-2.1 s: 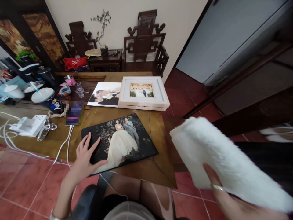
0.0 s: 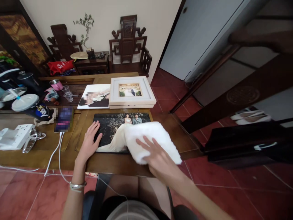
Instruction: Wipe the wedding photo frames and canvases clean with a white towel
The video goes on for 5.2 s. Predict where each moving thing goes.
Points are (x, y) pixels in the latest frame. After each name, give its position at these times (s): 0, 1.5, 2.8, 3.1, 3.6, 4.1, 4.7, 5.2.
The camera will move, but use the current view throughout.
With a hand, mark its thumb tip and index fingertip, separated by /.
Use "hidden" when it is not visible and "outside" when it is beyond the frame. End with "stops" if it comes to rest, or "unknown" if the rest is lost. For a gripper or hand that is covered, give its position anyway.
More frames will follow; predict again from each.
white towel: (151, 142) (147, 131) (140, 131) (134, 119) (135, 134) (130, 133) (128, 123) (137, 132)
right hand: (152, 161)/(142, 163) (146, 147)/(136, 146) (138, 147)/(128, 146) (130, 129)/(123, 126) (131, 151)/(122, 151) (122, 148)/(117, 149) (120, 136)/(115, 134) (132, 147)/(123, 145)

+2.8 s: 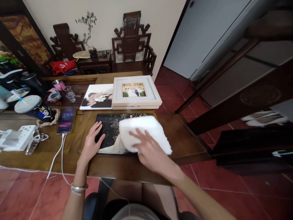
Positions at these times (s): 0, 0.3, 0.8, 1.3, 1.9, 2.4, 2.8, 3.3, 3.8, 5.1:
white towel: (144, 134) (138, 120) (139, 137) (133, 136) (131, 125) (141, 135) (119, 145) (120, 118) (148, 118) (160, 155)
left hand: (104, 134)/(104, 124) (105, 135)/(105, 125) (104, 135)/(105, 125) (104, 135)/(105, 125) (102, 134)/(104, 124) (104, 134)/(106, 124) (94, 131)/(98, 121) (105, 136)/(107, 128) (105, 136)/(106, 127) (104, 135)/(106, 126)
right hand: (143, 151)/(131, 149) (134, 132)/(126, 128) (135, 155)/(126, 155) (125, 152)/(120, 152) (123, 138)/(117, 136) (136, 151)/(126, 149) (111, 167)/(106, 167) (116, 126)/(109, 126) (147, 127)/(139, 127) (166, 181)/(154, 182)

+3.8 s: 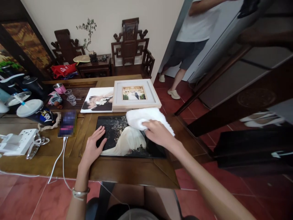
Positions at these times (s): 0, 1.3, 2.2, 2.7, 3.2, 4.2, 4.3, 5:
white towel: (149, 120) (162, 158) (156, 161) (139, 123) (140, 135) (127, 124) (125, 120) (142, 137)
right hand: (148, 130)/(140, 130) (169, 184)/(156, 185) (158, 188)/(148, 190) (133, 137)/(126, 133) (135, 153)/(125, 149) (117, 135)/(112, 131) (115, 129)/(111, 124) (135, 151)/(127, 147)

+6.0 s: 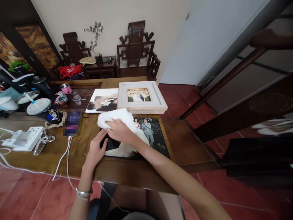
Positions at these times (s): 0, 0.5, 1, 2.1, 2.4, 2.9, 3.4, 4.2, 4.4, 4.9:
white towel: (117, 120) (157, 127) (158, 129) (155, 121) (159, 144) (157, 136) (157, 153) (148, 135) (149, 162) (136, 122)
right hand: (109, 128)/(106, 129) (154, 141)/(149, 143) (155, 142)/(151, 145) (148, 127)/(146, 130) (154, 161)/(148, 162) (153, 150)/(147, 151) (155, 174)/(146, 176) (144, 152)/(133, 149) (140, 181)/(132, 183) (129, 132)/(122, 128)

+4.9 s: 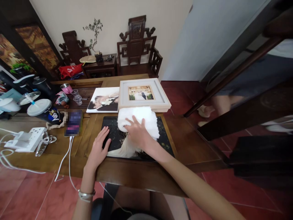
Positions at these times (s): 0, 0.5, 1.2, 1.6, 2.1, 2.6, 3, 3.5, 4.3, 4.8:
white towel: (138, 122) (146, 150) (143, 152) (121, 120) (161, 124) (162, 148) (160, 126) (160, 134) (157, 147) (149, 139)
right hand: (131, 132)/(123, 128) (146, 172)/(133, 172) (143, 177)/(131, 175) (115, 131)/(109, 129) (158, 138)/(150, 137) (167, 175)/(154, 174) (157, 143)/(148, 140) (162, 155)/(152, 156) (153, 169)/(143, 169) (140, 158)/(133, 156)

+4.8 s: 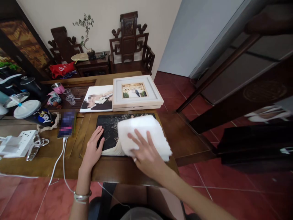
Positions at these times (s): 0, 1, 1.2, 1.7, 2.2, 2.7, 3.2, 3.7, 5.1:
white towel: (143, 136) (139, 160) (139, 147) (118, 139) (140, 126) (123, 120) (158, 143) (150, 121) (156, 140)
left hand: (104, 139)/(106, 129) (104, 139)/(106, 129) (104, 139)/(106, 129) (91, 139)/(96, 125) (105, 139)/(107, 129) stops
right hand: (135, 156)/(128, 154) (129, 187)/(125, 188) (136, 171)/(127, 171) (111, 164)/(108, 163) (133, 140)/(129, 139) (115, 131)/(113, 131) (156, 165)/(150, 169) (145, 134)/(139, 133) (151, 160)/(145, 162)

